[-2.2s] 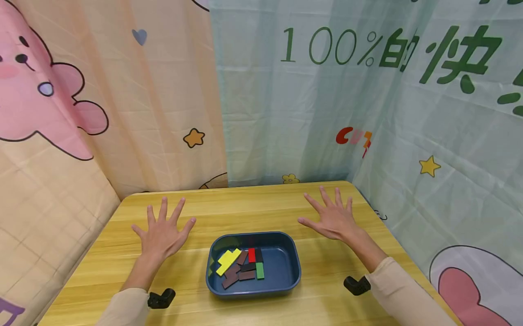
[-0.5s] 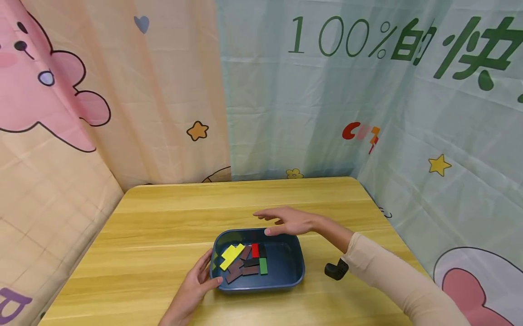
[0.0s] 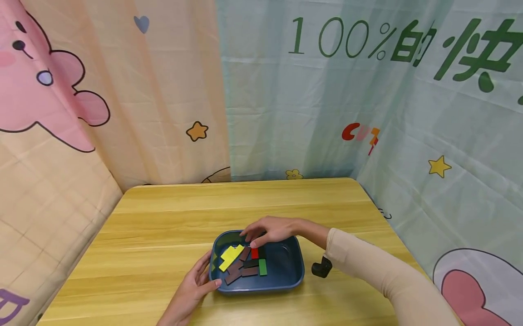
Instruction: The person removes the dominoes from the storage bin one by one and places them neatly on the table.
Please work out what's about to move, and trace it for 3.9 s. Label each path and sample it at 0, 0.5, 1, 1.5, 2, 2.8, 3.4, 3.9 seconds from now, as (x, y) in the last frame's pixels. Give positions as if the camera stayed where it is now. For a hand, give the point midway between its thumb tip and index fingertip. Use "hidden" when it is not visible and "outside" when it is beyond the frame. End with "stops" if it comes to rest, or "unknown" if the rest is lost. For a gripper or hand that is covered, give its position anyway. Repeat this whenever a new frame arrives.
black domino: (251, 264) (249, 263) (246, 262) (246, 261) (257, 242) (291, 219) (304, 227) (304, 229)
right hand: (244, 242) (244, 261) (245, 265) (246, 262) (257, 244) (289, 221) (303, 228) (303, 229)

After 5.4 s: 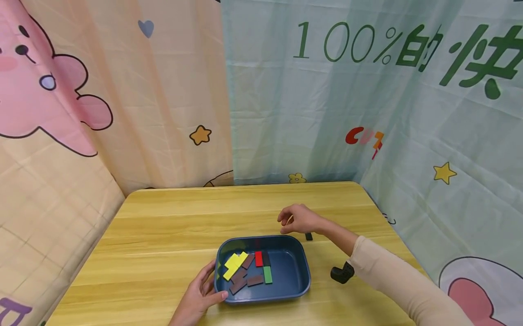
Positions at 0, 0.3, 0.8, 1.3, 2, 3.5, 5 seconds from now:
green domino: (268, 274) (268, 274) (268, 274) (268, 274) (265, 273) (286, 238) (317, 232)
right hand: (278, 229) (269, 236) (259, 255) (263, 269) (264, 277) (286, 239) (317, 235)

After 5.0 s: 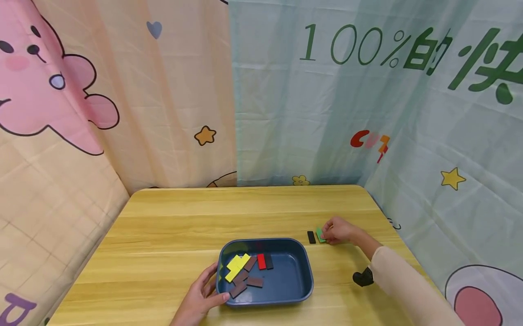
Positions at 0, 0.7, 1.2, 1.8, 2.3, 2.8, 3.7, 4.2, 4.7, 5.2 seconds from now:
brown domino: (255, 283) (255, 283) (255, 283) (255, 283) (255, 283) (255, 283) (255, 283) (252, 279) (253, 276) (260, 261)
right hand: (321, 238) (321, 236) (316, 224) (295, 224) (276, 232) (262, 244) (251, 265) (252, 281) (254, 281) (260, 269)

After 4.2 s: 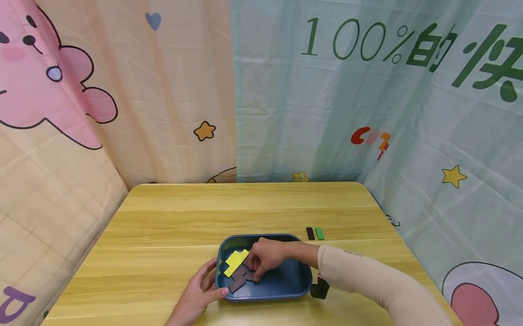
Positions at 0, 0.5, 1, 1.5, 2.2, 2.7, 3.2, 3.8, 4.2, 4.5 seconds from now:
brown domino: (251, 275) (252, 273) (259, 258) (273, 244) (293, 229) (310, 223) (323, 224) (329, 232) stops
right hand: (251, 277) (253, 278) (258, 265) (273, 249) (293, 235) (309, 228) (322, 227) (328, 236) stops

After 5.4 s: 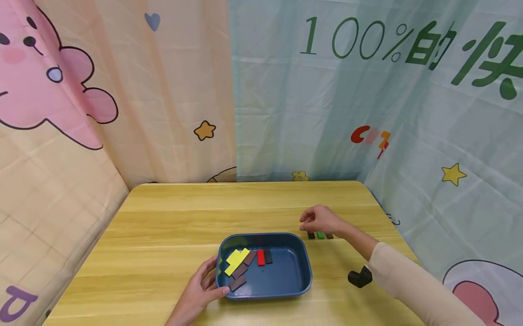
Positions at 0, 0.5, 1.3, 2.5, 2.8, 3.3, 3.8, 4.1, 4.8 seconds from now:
black domino: (268, 256) (268, 256) (268, 255) (266, 253) (268, 251) (279, 244) (296, 235) (309, 227) (335, 226)
right hand: (300, 227) (280, 237) (268, 260) (268, 259) (269, 256) (280, 247) (296, 237) (310, 230) (336, 229)

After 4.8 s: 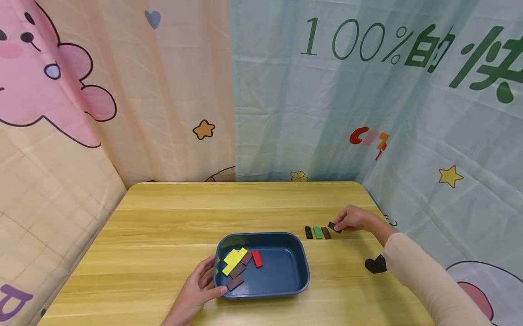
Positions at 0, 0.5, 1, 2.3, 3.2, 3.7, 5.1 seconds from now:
right hand: (334, 229) (339, 234) (337, 236) (300, 221) (260, 242) (252, 259) (261, 260)

